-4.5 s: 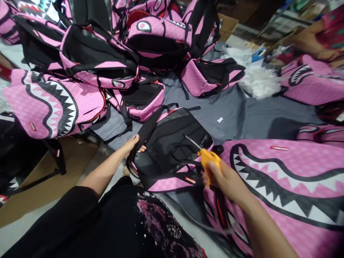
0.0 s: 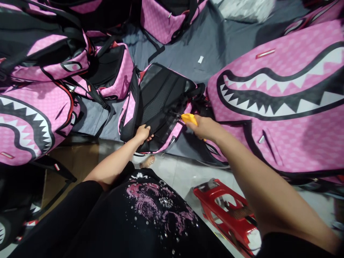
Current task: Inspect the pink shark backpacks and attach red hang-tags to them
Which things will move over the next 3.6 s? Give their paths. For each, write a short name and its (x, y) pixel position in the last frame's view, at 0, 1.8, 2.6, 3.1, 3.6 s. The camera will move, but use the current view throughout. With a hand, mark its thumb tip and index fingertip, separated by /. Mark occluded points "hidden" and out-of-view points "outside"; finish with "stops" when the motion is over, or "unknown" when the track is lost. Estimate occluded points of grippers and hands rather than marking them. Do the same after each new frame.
yellow air blow gun: (189, 120) (164, 150) (168, 155) (167, 170) (148, 166)
right hand: (184, 125)/(188, 124) (164, 155)/(168, 150) (165, 157)/(169, 153) (161, 170)/(165, 167) (144, 171)/(147, 168)

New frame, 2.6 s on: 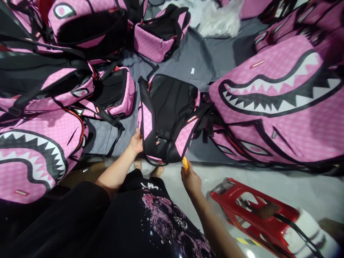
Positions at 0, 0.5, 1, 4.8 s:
yellow air blow gun: (185, 164) (190, 180) (170, 180) (171, 138)
pink shark backpack: (168, 118) (167, 119) (167, 118) (176, 105)
left hand: (138, 125)/(153, 130) (137, 127)/(152, 131) (153, 135)/(157, 135) (171, 95)/(161, 106)
right hand: (184, 167)/(186, 161) (185, 182)/(186, 178) (167, 186)/(168, 181) (174, 130)/(167, 137)

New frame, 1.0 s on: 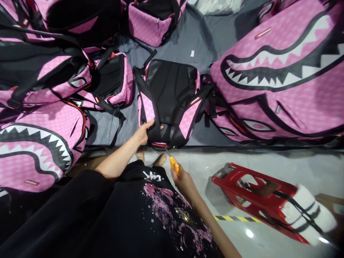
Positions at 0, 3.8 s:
yellow air blow gun: (174, 165) (173, 125)
pink shark backpack: (169, 102) (179, 86)
left hand: (156, 121)/(159, 121) (174, 75)/(163, 89)
right hand: (172, 170)/(172, 167) (176, 117)/(169, 124)

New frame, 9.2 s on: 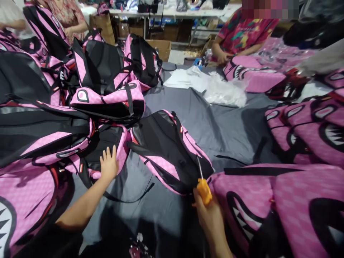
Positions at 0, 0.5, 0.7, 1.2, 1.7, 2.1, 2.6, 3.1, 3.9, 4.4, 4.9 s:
yellow air blow gun: (204, 191) (118, 218) (144, 220) (145, 247) (118, 239) (101, 244) (101, 227) (101, 221) outside outside outside
pink shark backpack: (169, 152) (169, 152) (120, 191) (114, 211) (129, 204) (131, 199) (132, 199) (131, 200) (124, 208) (124, 205) (125, 208)
left hand: (117, 158)/(113, 145) (103, 134)/(102, 130) (109, 164)/(102, 152) (79, 226)/(78, 210) (80, 216)/(96, 220) (83, 214)/(99, 220) (84, 215)/(100, 219) (87, 217)/(98, 222) (91, 220)/(100, 218) outside/(122, 257) (112, 247)/(117, 241)
right hand: (193, 192)/(196, 188) (118, 216)/(116, 219) (132, 229)/(129, 226) outside/(146, 240) (116, 249)/(127, 243) (98, 256)/(109, 252) (97, 244)/(111, 235) (95, 240)/(109, 227) outside outside outside

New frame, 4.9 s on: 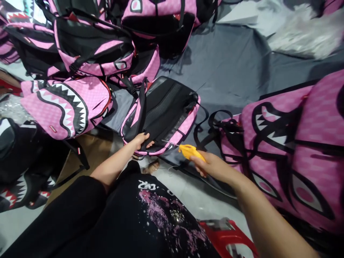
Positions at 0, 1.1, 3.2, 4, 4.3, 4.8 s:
yellow air blow gun: (191, 153) hidden (163, 171) (145, 170) (148, 169) (156, 164)
pink shark backpack: (161, 117) (157, 112) (161, 108) (161, 107) (160, 108) (173, 105)
left hand: (151, 133)/(153, 134) (135, 117)/(140, 122) (133, 112)/(144, 118) (135, 149)/(140, 145) (141, 157)/(146, 154) (164, 127)/(170, 122)

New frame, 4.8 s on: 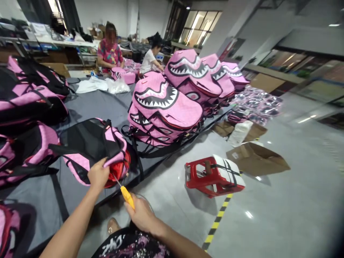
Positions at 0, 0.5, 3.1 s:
yellow air blow gun: (127, 196) (140, 197) (108, 169)
pink shark backpack: (96, 150) (88, 162) (81, 149)
left hand: (105, 168)/(105, 161) (126, 197)/(128, 194) (76, 141)/(76, 148)
right hand: (126, 203)/(127, 198) (141, 201)/(140, 197) (110, 159)/(106, 172)

